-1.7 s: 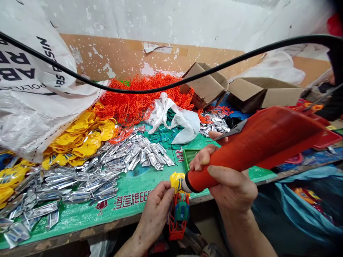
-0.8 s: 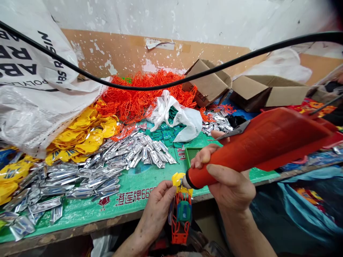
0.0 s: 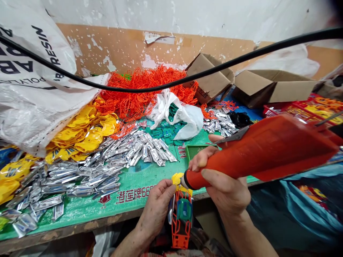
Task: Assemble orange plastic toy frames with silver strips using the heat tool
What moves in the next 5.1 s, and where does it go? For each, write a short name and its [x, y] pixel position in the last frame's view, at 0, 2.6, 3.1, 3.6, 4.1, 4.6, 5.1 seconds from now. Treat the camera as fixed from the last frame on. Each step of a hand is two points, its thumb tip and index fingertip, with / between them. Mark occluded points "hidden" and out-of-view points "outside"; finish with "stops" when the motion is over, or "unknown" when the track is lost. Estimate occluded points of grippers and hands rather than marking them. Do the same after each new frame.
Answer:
orange electric screwdriver: hidden hidden hidden hidden [272, 95] [235, 79] [235, 79]
assembled toy car body with yellow hood: [182, 209] outside hidden hidden hidden hidden hidden
orange plastic toy frame: hidden hidden hidden hidden hidden [129, 166] [141, 188]
left hand: [179, 184]/[180, 188] outside unknown

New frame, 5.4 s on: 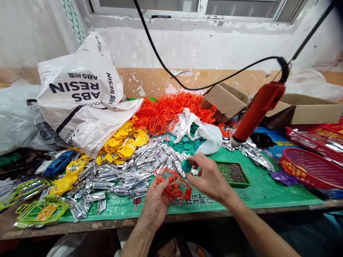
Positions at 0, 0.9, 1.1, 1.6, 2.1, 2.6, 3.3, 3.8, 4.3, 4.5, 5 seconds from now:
orange electric screwdriver: [257, 113] [257, 113] [257, 113] [257, 113] [257, 113] [257, 113] [257, 113] [267, 117] [265, 138] stops
orange plastic toy frame: [174, 186] [172, 185] [171, 187] [178, 191] [179, 190] [179, 189] [191, 200] [203, 201] [208, 202] stops
teal plastic roof piece: [186, 166] [179, 186] [179, 188] [188, 188] [184, 190] [185, 192] [192, 198] [204, 200] [208, 200] stops
left hand: [170, 179]/[168, 175] [175, 181]/[175, 176] [174, 182]/[174, 178] [178, 183]/[180, 180] [179, 185]/[178, 181] [188, 190]/[185, 182] [198, 196]/[190, 187] [209, 199]/[204, 192] [213, 196]/[208, 190] [212, 197]/[205, 189] [213, 197]/[203, 191]
right hand: [189, 170]/[186, 162] [181, 191]/[174, 177] [180, 193]/[173, 179] [189, 193]/[186, 186] [185, 195]/[179, 183] [186, 198]/[182, 187] [260, 126]/[289, 111] [232, 133]/[237, 125] [231, 148]/[240, 146] [231, 149]/[238, 148] [231, 150]/[238, 149]

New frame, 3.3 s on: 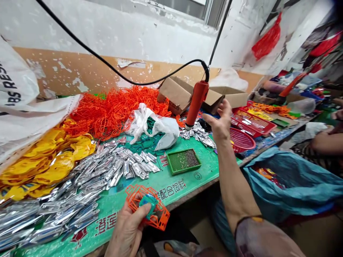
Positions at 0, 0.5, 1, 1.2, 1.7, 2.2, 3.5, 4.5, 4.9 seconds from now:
orange electric screwdriver: [196, 104] [193, 110] [198, 130] [199, 131] [199, 132] [200, 130] [211, 141] [214, 143] [213, 144]
orange plastic toy frame: [148, 207] [160, 203] [166, 201] [166, 201] [166, 200] [166, 198] [161, 191] stops
teal plastic roof piece: [148, 204] [161, 201] [167, 198] [167, 198] [166, 197] [166, 196] [165, 188] stops
left hand: [153, 201]/[148, 192] [165, 198]/[162, 191] [170, 193]/[167, 187] [170, 194]/[165, 187] [170, 194]/[163, 190] [170, 191]/[164, 189] [170, 186]/[168, 183] [172, 188]/[168, 188] [172, 188]/[168, 187]
right hand: [200, 116]/[217, 102] [179, 126]/[183, 118] [181, 140]/[189, 137] [182, 141]/[188, 139] [182, 142]/[188, 140] [184, 141]/[189, 139] [172, 165]/[177, 161] [174, 168]/[178, 164] [174, 169]/[179, 164]

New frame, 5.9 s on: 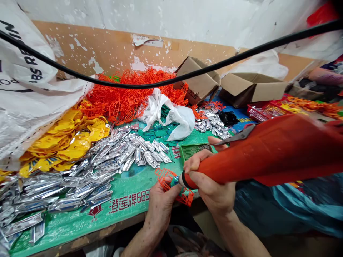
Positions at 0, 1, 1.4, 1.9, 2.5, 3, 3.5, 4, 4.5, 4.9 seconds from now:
orange electric screwdriver: [260, 153] [235, 127] [233, 129] [232, 130] [287, 127] [269, 133] [263, 138] [251, 143] [260, 122] [238, 128]
left hand: [183, 184]/[180, 182] [182, 179]/[174, 175] [181, 179]/[174, 173] [181, 179]/[174, 173] [180, 178]/[175, 174] [179, 177]/[177, 173] [181, 178]/[178, 174] [181, 180]/[178, 175] stops
right hand: [188, 170]/[195, 166] [208, 137]/[213, 137] [207, 138]/[211, 138] [206, 138]/[212, 137] [223, 153]/[230, 149] [204, 160]/[211, 154] [200, 162]/[208, 148] [193, 166]/[201, 163] [215, 138]/[221, 136] [208, 138]/[213, 139]

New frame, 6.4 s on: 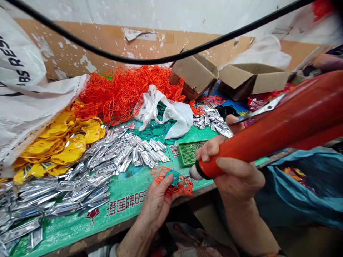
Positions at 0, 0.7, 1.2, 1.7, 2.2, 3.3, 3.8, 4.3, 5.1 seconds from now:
orange electric screwdriver: hidden hidden hidden hidden [231, 113] [242, 56] stops
orange plastic toy frame: [172, 181] [172, 182] [171, 183] [171, 184] [170, 192] [147, 181] [142, 184] [152, 178] [156, 182]
teal plastic roof piece: [173, 178] [173, 178] [173, 179] [173, 180] [169, 185] [150, 184] [150, 189] hidden hidden
silver strip: hidden hidden hidden hidden hidden [162, 151] [153, 179] [158, 179] [162, 196]
left hand: [175, 174]/[173, 174] [174, 174]/[175, 172] [175, 174]/[174, 172] [176, 174]/[176, 174] [171, 184]/[170, 179] [149, 190]/[149, 175] [149, 197]/[149, 180] [144, 192]/[133, 168] [157, 203]/[163, 191]
right hand: [214, 158]/[223, 153] [200, 168]/[208, 147] [192, 174]/[199, 159] [188, 176]/[194, 168] [193, 137]/[200, 134] [165, 155]/[162, 159] [153, 181]/[160, 184] [161, 181]/[159, 184] [167, 197]/[169, 193]

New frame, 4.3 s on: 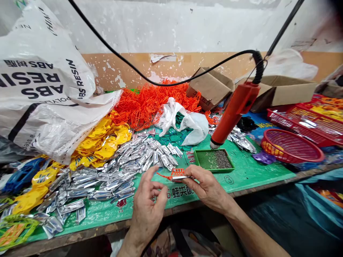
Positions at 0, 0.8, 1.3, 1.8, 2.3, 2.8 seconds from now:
orange plastic toy frame: [174, 176] [179, 179] [184, 181] [184, 183] [185, 182] [185, 185]
silver strip: [180, 178] [184, 192] hidden hidden hidden hidden
left hand: [168, 187]/[157, 166] [179, 198]/[185, 186] [183, 203]/[185, 192] [182, 203]/[186, 195] [182, 203]/[186, 194] [183, 204]/[186, 199]
right hand: [183, 179]/[180, 182] [189, 193]/[190, 190] [195, 199]/[195, 198] [194, 201]/[194, 198] [194, 201]/[195, 200] [194, 203]/[195, 202]

